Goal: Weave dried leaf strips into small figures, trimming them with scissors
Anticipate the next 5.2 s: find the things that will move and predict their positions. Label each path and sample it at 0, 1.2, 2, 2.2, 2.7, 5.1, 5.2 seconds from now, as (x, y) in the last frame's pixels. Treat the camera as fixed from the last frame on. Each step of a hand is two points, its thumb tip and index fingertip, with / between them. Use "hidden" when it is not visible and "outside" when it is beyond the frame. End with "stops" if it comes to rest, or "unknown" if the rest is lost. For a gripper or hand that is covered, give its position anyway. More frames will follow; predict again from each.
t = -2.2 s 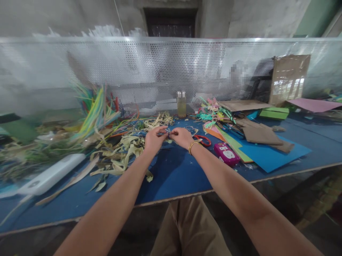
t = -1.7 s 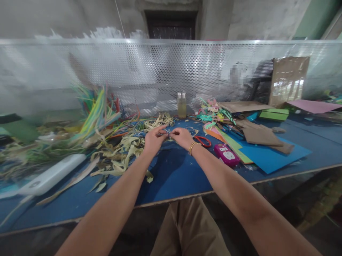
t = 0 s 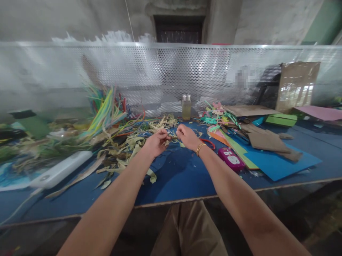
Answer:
woven dried leaf strip figure: (172, 137) (175, 135) (181, 126) (185, 124) (177, 129) (169, 130) (169, 131)
red and yellow handled scissors: (206, 144) (206, 144) (206, 144) (206, 144) (206, 144) (198, 142) (198, 143)
right hand: (178, 133)/(179, 135) (174, 130)/(175, 132) (178, 128)/(181, 130) (183, 126)/(185, 129) (178, 133)/(180, 135) (199, 152)/(197, 143) (199, 153)/(197, 141)

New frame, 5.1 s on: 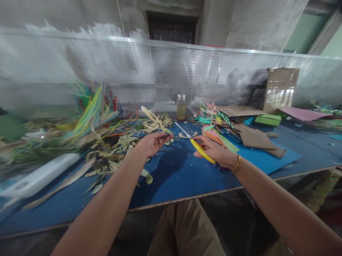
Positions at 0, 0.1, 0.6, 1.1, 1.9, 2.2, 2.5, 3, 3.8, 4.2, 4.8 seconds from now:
red and yellow handled scissors: (194, 142) (195, 143) (195, 135) stops
left hand: (165, 135)/(167, 134) (165, 135)/(166, 134) (166, 137)/(169, 137) (166, 138)/(169, 137) (169, 141)/(171, 140) (168, 140)/(170, 140) (168, 141)/(171, 140) (169, 141)/(173, 140) (169, 141)/(171, 141) stops
right hand: (196, 152)/(194, 143) (196, 152)/(193, 141) (200, 137)/(195, 132) (199, 134)/(193, 132) (199, 133)/(194, 132) (200, 132)/(194, 132) (200, 133)/(193, 132) (199, 132)/(192, 131) (195, 134)/(191, 133) (197, 139)/(190, 132) (197, 135)/(189, 133)

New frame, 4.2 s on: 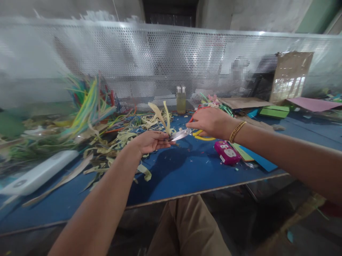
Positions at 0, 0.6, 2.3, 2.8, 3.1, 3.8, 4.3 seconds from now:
woven dried leaf strip figure: (167, 129) (167, 130) (187, 116) (170, 116) (164, 116) (168, 117) (171, 120)
red and yellow handled scissors: (192, 130) (193, 130) (206, 124) (198, 123) (200, 123) (207, 138) (207, 138)
left hand: (168, 136)/(170, 137) (167, 137)/(169, 137) (112, 119)/(99, 115) (181, 125)/(180, 125) (171, 121)/(173, 120) (174, 126)/(173, 125) (174, 127)/(173, 129)
right hand: (198, 134)/(189, 127) (197, 130)/(189, 128) (192, 120)/(200, 119) (179, 129)/(186, 122) (195, 129)/(200, 122) (181, 124)/(181, 126) (170, 121)/(173, 120)

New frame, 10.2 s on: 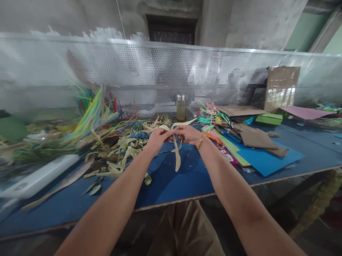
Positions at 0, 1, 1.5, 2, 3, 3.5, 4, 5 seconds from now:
woven dried leaf strip figure: (174, 133) (175, 135) (174, 137) (175, 141) (168, 131) (173, 133) (172, 131) (176, 139)
left hand: (174, 131)/(172, 135) (176, 138)/(171, 141) (176, 139)/(170, 142) (177, 142)/(173, 144) (170, 129)/(165, 133) (175, 136)/(174, 137) (174, 133)/(172, 136) (179, 141)/(174, 143)
right hand: (172, 132)/(175, 132) (174, 125)/(179, 127) (178, 122)/(183, 125) (192, 116)/(193, 120) (171, 130)/(176, 133) (168, 131)/(169, 131) (169, 128)/(169, 127) (189, 118)/(191, 119)

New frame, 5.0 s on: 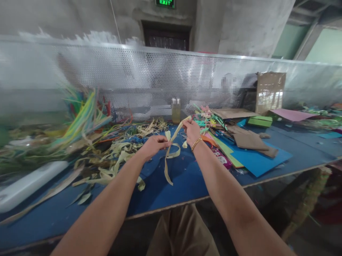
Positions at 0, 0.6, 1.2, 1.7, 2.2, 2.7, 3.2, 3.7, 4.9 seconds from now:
woven dried leaf strip figure: (170, 142) (170, 143) (169, 143) (169, 143) (169, 143) (164, 133) (163, 134) (165, 138) (170, 139)
left hand: (174, 144)/(169, 147) (171, 144)/(168, 148) (171, 144)/(167, 148) (171, 145)/(167, 148) (172, 145)/(167, 148) (166, 136)/(161, 139) (165, 134)/(161, 138) (167, 138)/(161, 141) (172, 143)/(168, 144)
right hand: (184, 122)/(186, 123) (190, 118)/(190, 120) (191, 118)/(191, 120) (190, 118)/(189, 119) (191, 117)/(192, 120) (170, 126)/(170, 132) (165, 135)/(168, 136) (168, 138)/(169, 140) (172, 138)/(174, 140)

